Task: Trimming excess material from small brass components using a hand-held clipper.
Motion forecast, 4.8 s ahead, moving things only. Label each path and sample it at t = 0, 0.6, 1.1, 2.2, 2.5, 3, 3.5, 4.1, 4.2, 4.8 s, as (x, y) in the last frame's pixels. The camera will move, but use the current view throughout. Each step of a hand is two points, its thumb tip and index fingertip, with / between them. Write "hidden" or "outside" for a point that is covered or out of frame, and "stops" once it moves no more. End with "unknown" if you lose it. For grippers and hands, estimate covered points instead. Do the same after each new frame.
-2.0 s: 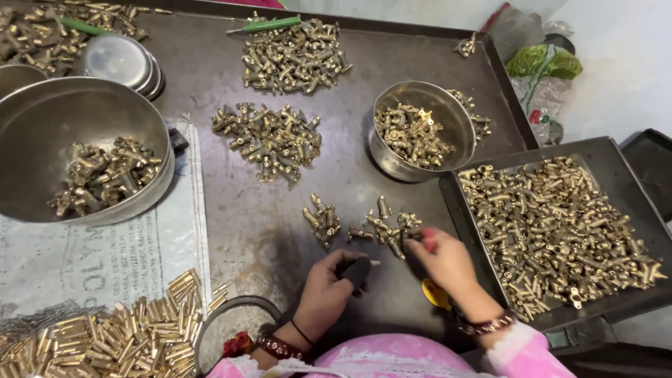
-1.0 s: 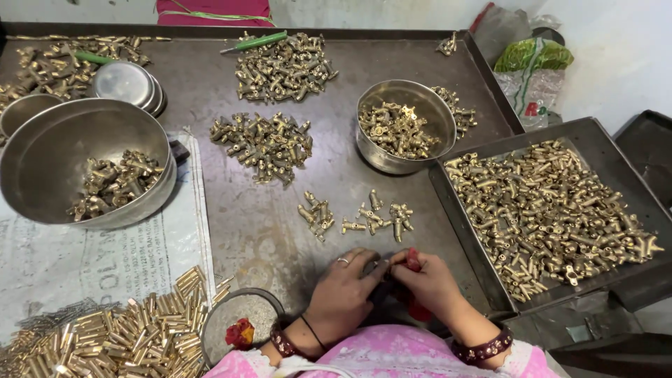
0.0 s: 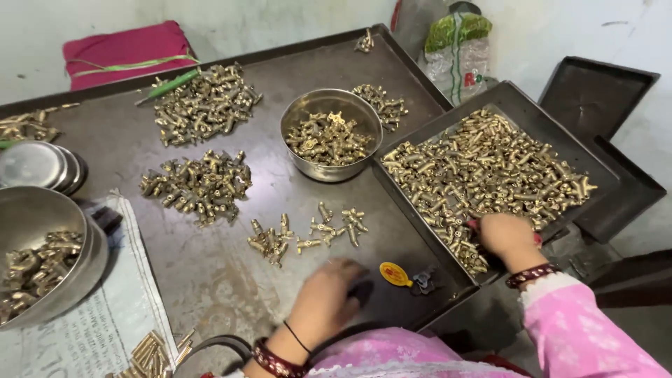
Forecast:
red-handled clipper: (479, 226) (473, 220) (387, 282) (319, 249) (334, 260) (350, 277) (458, 263) (478, 216) (474, 219) (393, 297)
dark grey grip pad: (360, 288) (350, 308) (346, 283) (279, 284) (285, 286) (313, 283) (275, 224) (276, 228) (283, 227) (355, 293)
small brass pin: hidden hidden (360, 267) (290, 265) (298, 270) (318, 272) hidden hidden hidden hidden
small brass fitting: (309, 244) (309, 244) (309, 244) (304, 251) (303, 265) hidden hidden hidden hidden hidden
left hand: (352, 298)/(362, 271) (349, 310)/(352, 295) (353, 285)/(357, 265) (280, 294)/(283, 266) (291, 284)/(291, 270) (310, 289)/(317, 269) (276, 227)/(271, 215) (276, 226)/(269, 212) (282, 226)/(277, 210) (348, 310)/(365, 285)
right hand: (484, 227)/(489, 228) (477, 226)/(483, 222) (379, 266)/(372, 260) (318, 250)/(321, 244) (321, 267)/(316, 254) (335, 286)/(332, 265) (443, 251)/(440, 242) (488, 220)/(488, 224) (486, 220)/(486, 224) (381, 304)/(376, 284)

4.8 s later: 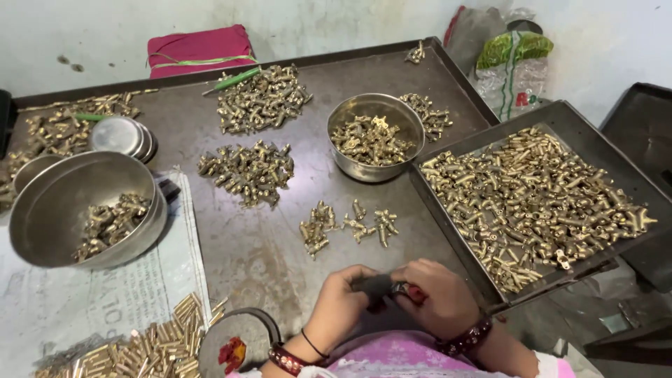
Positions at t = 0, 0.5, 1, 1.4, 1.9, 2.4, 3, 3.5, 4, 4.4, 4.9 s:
red-handled clipper: (411, 292) (404, 279) (433, 251) (396, 242) (388, 284) (382, 280) (531, 239) (497, 223) (412, 267) (395, 272) (379, 239)
dark grey grip pad: (374, 286) (347, 281) (331, 274) (329, 273) (336, 277) (347, 271) (338, 262) (336, 273) (357, 279) (352, 276) (323, 269)
small brass pin: hidden (369, 268) (351, 260) (344, 258) (357, 270) hidden hidden hidden hidden hidden hidden
small brass fitting: (383, 237) (383, 237) (383, 237) (380, 234) (359, 267) hidden hidden hidden hidden hidden hidden
small brass pin: hidden hidden hidden hidden hidden hidden hidden hidden (375, 268) (374, 262) (339, 254)
left hand: (365, 301)/(384, 279) (348, 292)/(359, 274) (338, 270)/(342, 267) (328, 284)/(337, 256) (335, 289)/(347, 268) (341, 279)/(352, 250) (337, 264)/(339, 244) (334, 281)/(346, 255) (360, 278)/(370, 266) (356, 272)/(361, 273) (322, 278)/(332, 252)
right hand: (398, 297)/(395, 277) (388, 288)/(383, 272) (413, 253)/(411, 247) (390, 248)/(401, 245) (379, 284)/(378, 268) (369, 289)/(369, 268) (520, 242)/(532, 241) (483, 232)/(494, 221) (384, 268)/(384, 249) (380, 266)/(378, 255) (375, 243)/(377, 237)

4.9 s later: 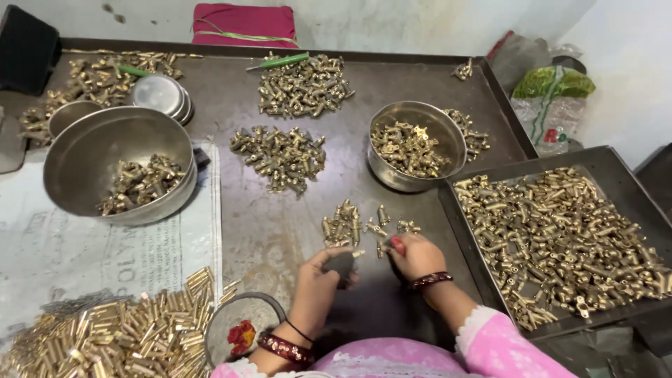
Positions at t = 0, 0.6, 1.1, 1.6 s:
red-handled clipper: (396, 246) (409, 279) (448, 300) (522, 263)
dark grey grip pad: (339, 266) (366, 276) (352, 239) (393, 280)
small brass pin: (358, 253) (373, 259) hidden hidden
left hand: (337, 274)/(351, 250) (363, 281)/(370, 255) (347, 240)/(352, 234) (381, 289)/(398, 262)
right hand: (391, 249)/(394, 243) (390, 278)/(389, 270) (439, 288)/(435, 277) (531, 267)/(535, 271)

